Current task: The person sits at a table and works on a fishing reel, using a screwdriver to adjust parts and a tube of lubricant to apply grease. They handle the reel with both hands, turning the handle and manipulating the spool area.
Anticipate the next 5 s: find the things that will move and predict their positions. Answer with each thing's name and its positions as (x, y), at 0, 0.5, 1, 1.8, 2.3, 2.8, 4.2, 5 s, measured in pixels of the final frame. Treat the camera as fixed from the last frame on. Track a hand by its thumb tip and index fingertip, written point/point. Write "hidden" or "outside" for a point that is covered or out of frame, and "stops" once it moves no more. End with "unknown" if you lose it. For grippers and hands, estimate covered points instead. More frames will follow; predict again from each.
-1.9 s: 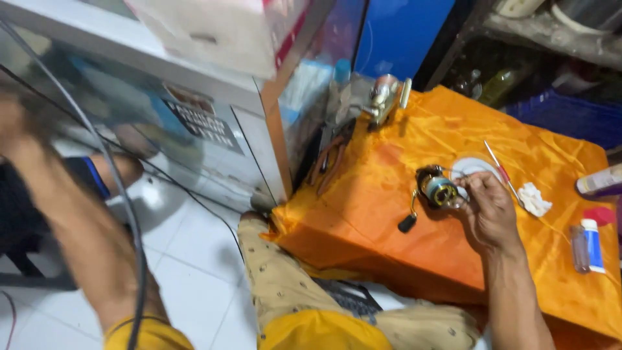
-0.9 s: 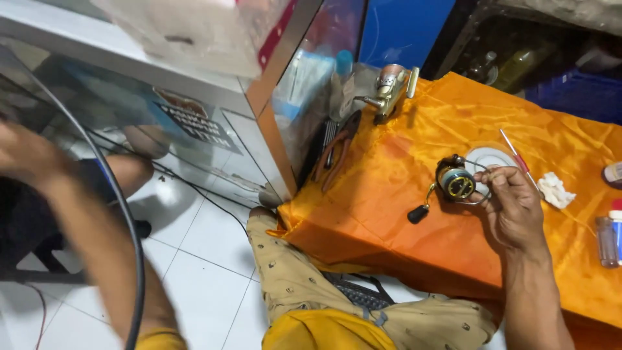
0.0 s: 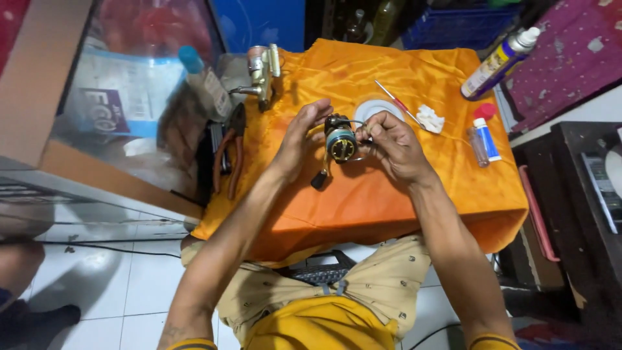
black and gold fishing reel with teal line: (339, 139) (354, 135) (353, 109) (344, 121) (336, 111) (333, 108) stops
white round plastic line spool: (375, 116) (375, 116) (375, 116) (411, 150) (401, 190) (390, 176) (351, 133) (374, 117)
left hand: (319, 114)/(330, 103) (353, 156)/(360, 121) (361, 127)/(345, 96) (345, 139)/(336, 112) (343, 125)/(328, 102) (338, 120)/(323, 99) (335, 119)/(317, 96) (337, 119)/(319, 95)
right hand: (374, 126)/(369, 130) (391, 106)/(385, 111) (389, 113)/(384, 117) (367, 114)/(362, 120) (364, 116)/(363, 118) (354, 84)/(354, 87) (355, 113)/(352, 114) (350, 133)/(350, 136)

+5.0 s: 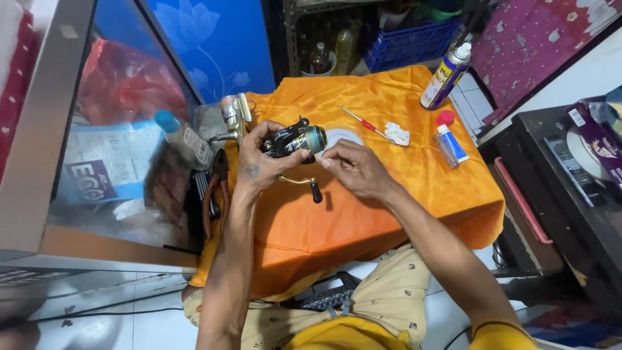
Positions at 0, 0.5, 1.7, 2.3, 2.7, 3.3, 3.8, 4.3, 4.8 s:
black and gold fishing reel with teal line: (300, 141) (303, 151) (293, 139) (299, 145) (300, 144) (301, 152) (305, 155) (304, 156) (295, 144)
white round plastic line spool: (341, 144) (379, 164) (356, 196) (326, 194) (324, 166) (345, 149) (382, 169) (382, 218) (338, 212)
left hand: (308, 152)/(288, 133) (307, 164)/(292, 140) (302, 149)/(281, 132) (305, 157)/(287, 136) (308, 157)/(290, 138) (306, 165)/(290, 142) (310, 170)/(295, 147) (309, 169)/(295, 146) (307, 157)/(288, 137)
right hand: (322, 162)/(323, 165) (320, 130)/(316, 132) (321, 156)/(318, 158) (316, 139)/(315, 144) (322, 148)/(318, 150) (326, 174)/(321, 174) (330, 166)/(327, 169) (329, 140)/(326, 142) (323, 137)/(319, 140)

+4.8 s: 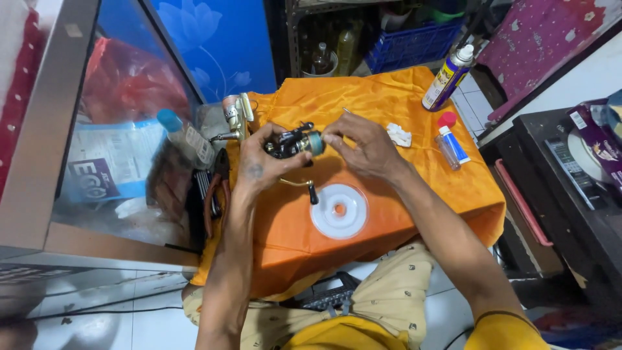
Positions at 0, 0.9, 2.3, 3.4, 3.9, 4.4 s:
black and gold fishing reel with teal line: (296, 143) (305, 157) (302, 151) (296, 144) (292, 136) (302, 152)
white round plastic line spool: (339, 210) (306, 140) (368, 182) (336, 199) (330, 192) (330, 158)
left hand: (308, 155)/(289, 135) (309, 169)/(297, 146) (311, 166)/(296, 145) (308, 155)/(290, 138) (302, 144)/(282, 130) (309, 162)/(293, 141)
right hand: (324, 135)/(320, 138) (324, 136)/(320, 139) (327, 139)/(322, 141) (315, 132)/(314, 136) (318, 153)/(318, 156) (321, 129)/(316, 130)

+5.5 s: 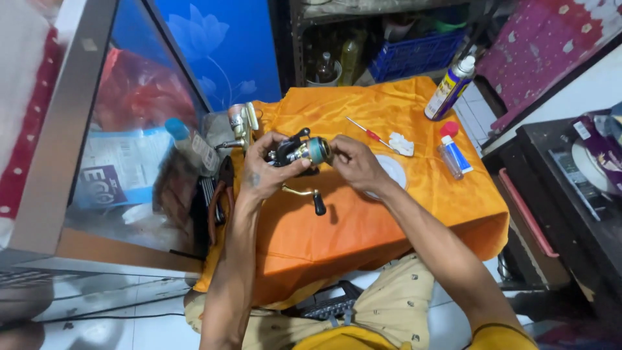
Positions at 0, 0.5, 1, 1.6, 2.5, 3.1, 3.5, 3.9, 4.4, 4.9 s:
black and gold fishing reel with teal line: (300, 152) (303, 158) (298, 150) (303, 158) (305, 161) (302, 161) (296, 153) (299, 156) (288, 147) (301, 160)
white round plastic line spool: (387, 174) (371, 201) (362, 209) (315, 206) (332, 172) (360, 179) (373, 172) (362, 217) (352, 211) (314, 200)
left hand: (309, 164)/(291, 144) (316, 176)/(299, 155) (311, 163)/(293, 146) (310, 172)/(296, 151) (310, 174)/(297, 153) (310, 173)/(296, 154) (305, 162)/(286, 146) (309, 168)/(292, 151) (300, 157)/(281, 143) (308, 171)/(294, 153)
right hand: (324, 157)/(325, 160) (326, 146)/(321, 148) (322, 168)/(323, 171) (323, 147)/(318, 150) (322, 152)/(318, 154) (323, 149)/(319, 150) (321, 168)/(322, 171) (319, 141)/(316, 142) (319, 162)/(318, 165) (318, 140)/(316, 144)

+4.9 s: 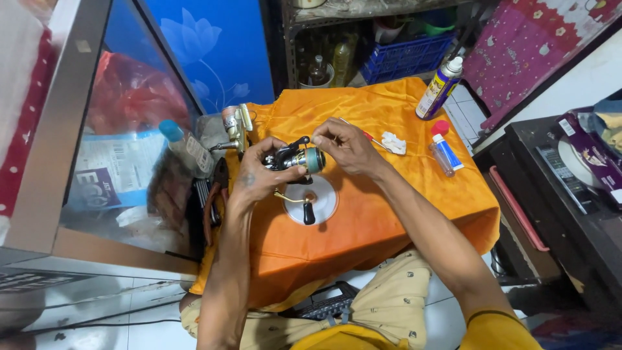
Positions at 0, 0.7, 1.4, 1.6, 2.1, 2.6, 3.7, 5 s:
black and gold fishing reel with teal line: (296, 159) (296, 160) (292, 156) (299, 158) (292, 154) (293, 154) (285, 147) (284, 146)
white round plastic line spool: (310, 198) (327, 165) (334, 176) (356, 173) (360, 193) (364, 213) (350, 209) (351, 209)
left hand: (304, 170)/(290, 152) (305, 172)/(289, 153) (303, 166)/(287, 150) (306, 172)/(291, 156) (301, 163)/(284, 147) (301, 164)/(284, 147) (296, 156)/(277, 144) (292, 154)/(277, 142)
right hand: (313, 139)/(311, 143) (316, 143)/(312, 145) (317, 160)/(314, 163) (318, 139)/(313, 143) (319, 168)/(318, 171) (314, 143)/(313, 146) (312, 158)/(310, 159) (315, 154)/(314, 159)

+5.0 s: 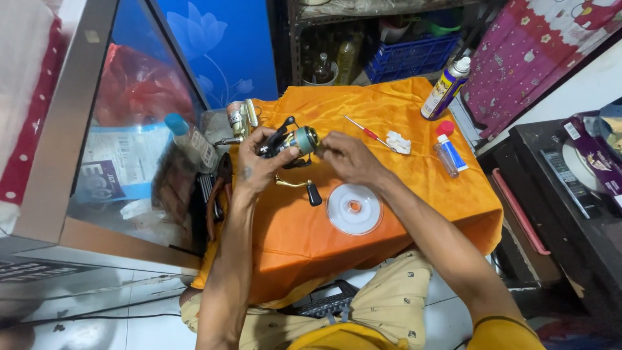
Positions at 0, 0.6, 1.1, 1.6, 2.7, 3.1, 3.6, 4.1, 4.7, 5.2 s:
black and gold fishing reel with teal line: (290, 143) (303, 153) (317, 153) (311, 161) (305, 164) (310, 162) (312, 162) (317, 169) stops
left hand: (298, 150)/(282, 138) (309, 162)/(295, 144) (309, 145)/(309, 146) (321, 166)/(308, 154) (320, 169)/(309, 154) (318, 170)/(308, 158) (321, 174)/(312, 162) (323, 177)/(313, 166) (321, 179)/(312, 165) (329, 181)/(316, 166)
right hand: (320, 151)/(319, 156) (322, 135)/(317, 138) (321, 124)/(316, 128) (316, 135)/(311, 142) (310, 150)/(305, 157) (321, 147)/(315, 150) (333, 182)/(327, 181) (338, 177)/(323, 176) (329, 162)/(322, 168) (326, 156)/(323, 165)

